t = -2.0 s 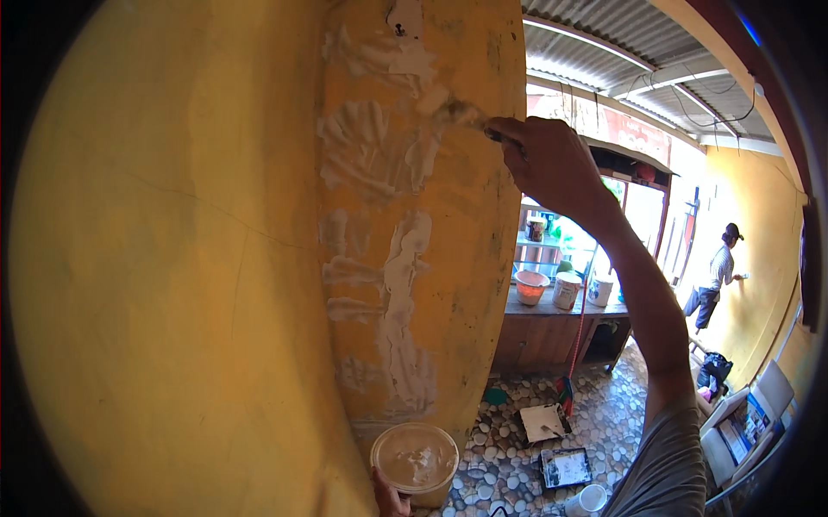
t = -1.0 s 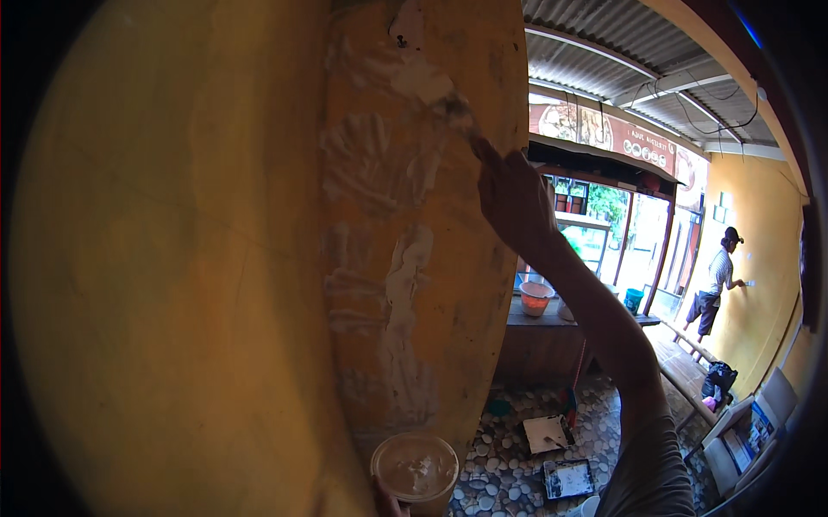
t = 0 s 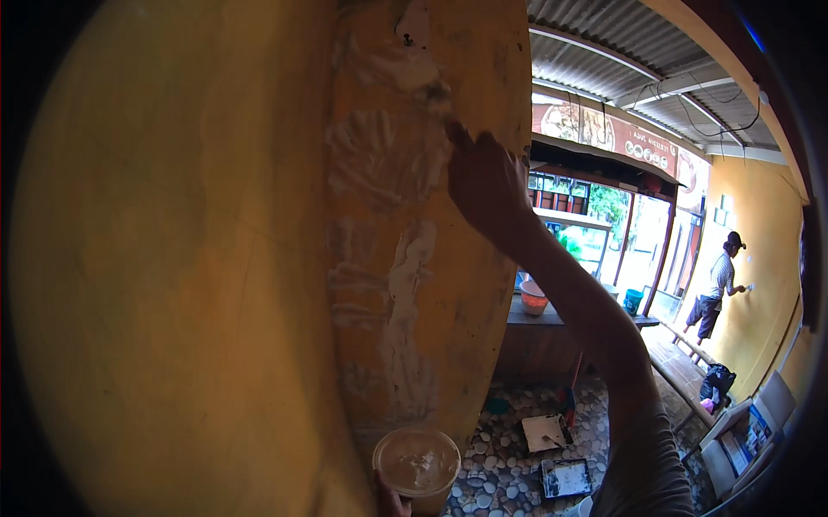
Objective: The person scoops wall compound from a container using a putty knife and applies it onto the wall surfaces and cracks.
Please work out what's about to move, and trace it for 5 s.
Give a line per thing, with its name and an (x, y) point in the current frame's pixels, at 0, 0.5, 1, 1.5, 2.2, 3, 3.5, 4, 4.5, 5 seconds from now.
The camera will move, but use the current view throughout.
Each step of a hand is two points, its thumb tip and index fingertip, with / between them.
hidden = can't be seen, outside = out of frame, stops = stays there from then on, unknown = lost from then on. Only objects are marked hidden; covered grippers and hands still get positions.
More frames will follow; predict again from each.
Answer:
black-handled putty knife: (445, 110) (425, 166) (418, 131) (397, 169) (418, 113) (455, 164) (458, 39) (478, 59) (452, 30) (582, 261)
right hand: (458, 160)/(454, 126) (445, 203)/(445, 178) (429, 175)/(429, 151) (408, 210)/(412, 176) (426, 156)/(428, 148) (488, 189)/(479, 178) (487, 62)/(481, 50) (502, 81)/(495, 68) (481, 52)/(475, 48) (584, 282)/(581, 273)

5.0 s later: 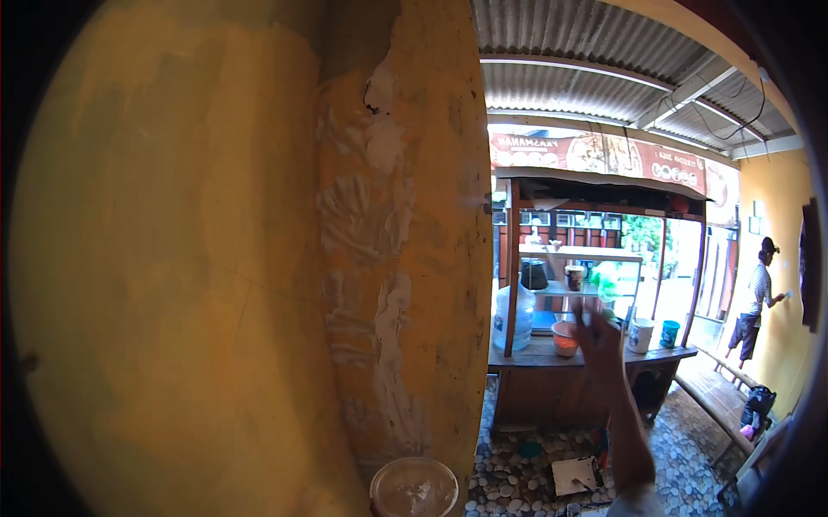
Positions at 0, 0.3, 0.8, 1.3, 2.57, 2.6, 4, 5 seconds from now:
round plastic tub of wall compound: (414, 490) (425, 509) (407, 516) outside outside stops
black-handled putty knife: (573, 300) (537, 462) (515, 488) (479, 513) (450, 514) (448, 513) hidden hidden
left hand: outside/(381, 497) outside/(397, 514) outside outside outside outside outside outside
right hand: (574, 322)/(573, 313) (549, 476)/(545, 469) (542, 496)/(535, 489) (512, 516)/(497, 512) (474, 499)/(461, 495) (472, 500)/(459, 496) outside outside

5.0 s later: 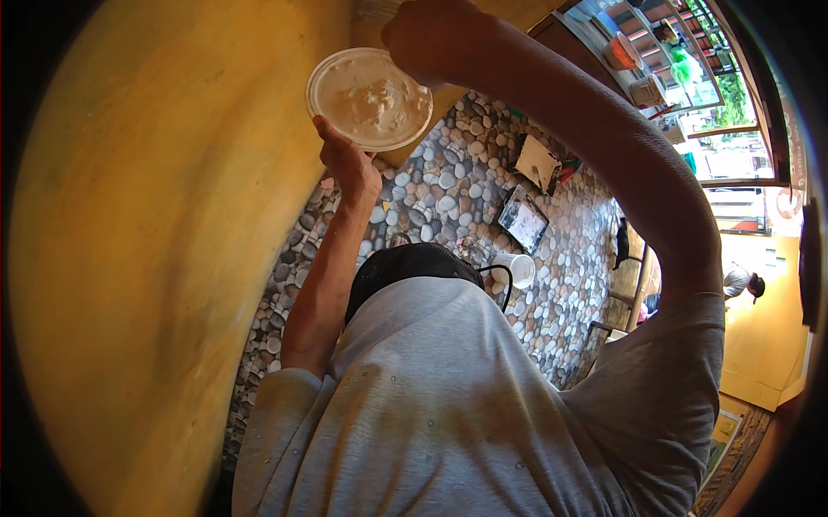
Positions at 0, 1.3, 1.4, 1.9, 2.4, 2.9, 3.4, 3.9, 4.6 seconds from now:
round plastic tub of wall compound: (370, 101) (376, 107) (393, 110) (401, 111) (408, 109) (412, 109) (400, 108) stops
black-handled putty knife: hidden (435, 127) (446, 131) (497, 139) (519, 139) (504, 105) (489, 138) (448, 164) (444, 164)
left hand: (312, 119)/(336, 110) (340, 113)/(359, 113) (351, 111)/(366, 112) (344, 115)/(367, 110) (347, 110)/(369, 103) (347, 110)/(376, 102) (351, 112)/(370, 110) (353, 117)/(364, 117) (352, 118)/(365, 118)
right hand: (412, 56)/(418, 53) (464, 109)/(465, 107) (469, 109)/(471, 109) (541, 145)/(535, 151) (558, 140)/(554, 144) (540, 125)/(534, 116) (517, 162)/(513, 153) (469, 183)/(459, 187) (471, 188)/(458, 196)

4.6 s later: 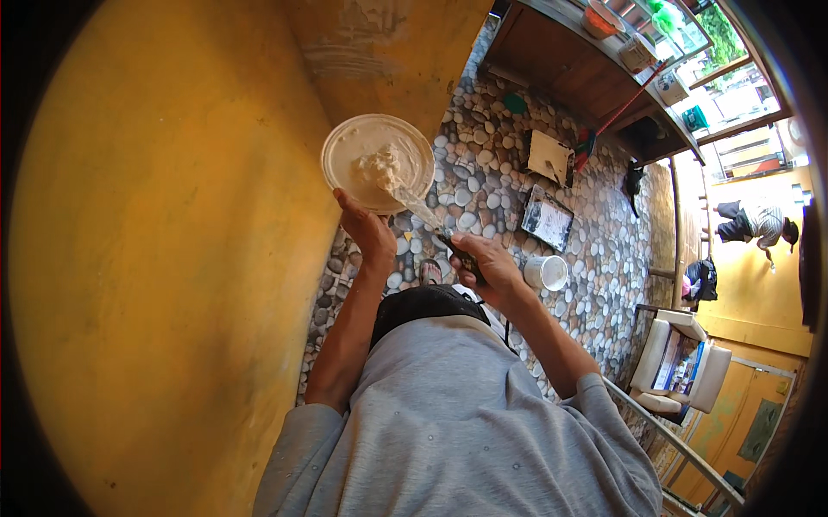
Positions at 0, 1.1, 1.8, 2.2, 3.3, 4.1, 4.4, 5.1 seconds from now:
round plastic tub of wall compound: (376, 164) (360, 184) (286, 282) (276, 293) (269, 292) (273, 284) stops
black-handled putty knife: (428, 217) (427, 189) outside (222, 19) (257, 42) (219, 53) (303, 3) (246, 13)
left hand: (333, 192)/(350, 182) (294, 221)/(318, 197) (244, 329)/(255, 298) (240, 343)/(251, 314) (238, 342)/(248, 310) (247, 331)/(251, 306) (239, 329)/(250, 302) (240, 331)/(252, 304)
right hand: (459, 236)/(449, 245) (466, 227)/(458, 231) (299, 23)/(295, 25) (236, 79)/(239, 39) (280, 74)/(275, 44) (257, 75)/(250, 53) (311, 23)/(311, 5) (263, 56)/(265, 25)

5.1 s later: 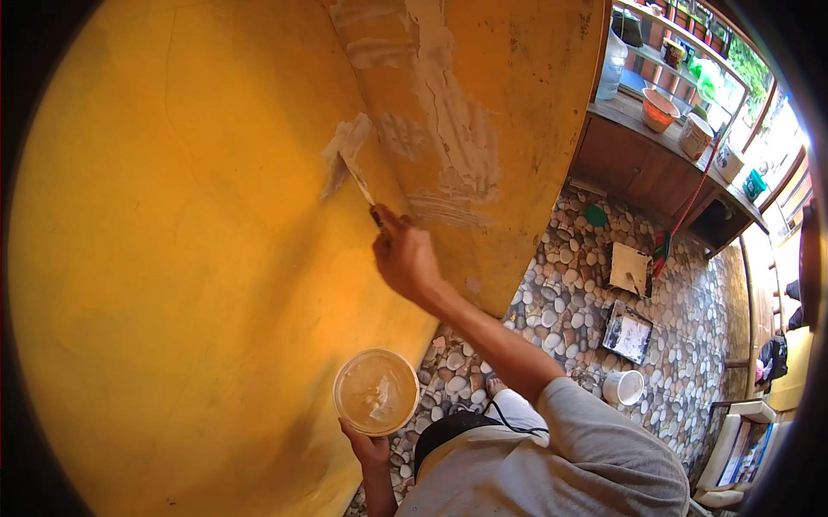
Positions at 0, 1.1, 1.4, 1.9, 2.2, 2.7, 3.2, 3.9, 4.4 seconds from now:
round plastic tub of wall compound: (376, 392) (379, 388) (380, 395) (380, 386) (376, 389) (373, 391) (361, 372) (370, 369) (377, 367)
black-handled putty knife: (365, 191) (367, 201) (307, 243) (375, 174) (338, 253) (329, 207) (341, 343) (433, 395) (476, 382)
left hand: (339, 421)/(353, 403) (356, 419)/(352, 402) (369, 417)/(351, 403) (340, 410)/(354, 393) (338, 412)/(353, 395) (339, 420)/(350, 403) (325, 390)/(339, 371) unknown
right hand: (383, 233)/(382, 203) (379, 233)/(373, 205) (318, 308)/(320, 268) (386, 210)/(383, 191) (363, 280)/(357, 253) (332, 261)/(332, 229) (379, 370)/(365, 346) (466, 422)/(448, 408) (491, 412)/(488, 390)

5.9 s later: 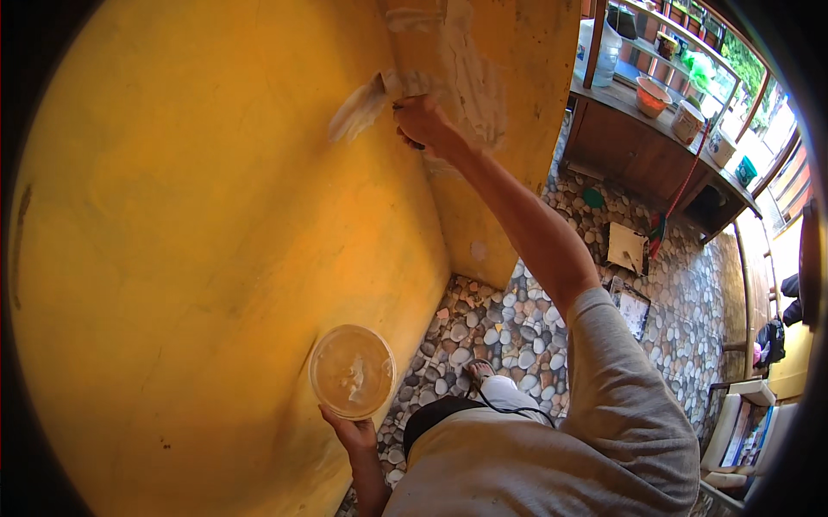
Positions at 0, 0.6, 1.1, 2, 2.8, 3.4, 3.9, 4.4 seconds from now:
round plastic tub of wall compound: (352, 372) (347, 378) (341, 387) (345, 385) (353, 381) (370, 375) (379, 371) (362, 391)
black-handled putty knife: (392, 103) (320, 199) (403, 112) (398, 361) (420, 372) (440, 397) (385, 313) (297, 246)
left hand: (318, 407)/(331, 387) (311, 408)/(324, 389) (308, 421)/(321, 400) (309, 418)/(323, 397) (322, 414)/(334, 396) (337, 399)/(354, 383) (339, 400)/(353, 381) (326, 419)/(338, 400)
right hand: (394, 118)/(388, 118) (340, 227)/(334, 209) (403, 123)/(396, 121) (427, 382)/(412, 363) (451, 384)/(442, 367) (456, 401)/(449, 400) (409, 329)/(394, 326) (308, 295)/(309, 267)

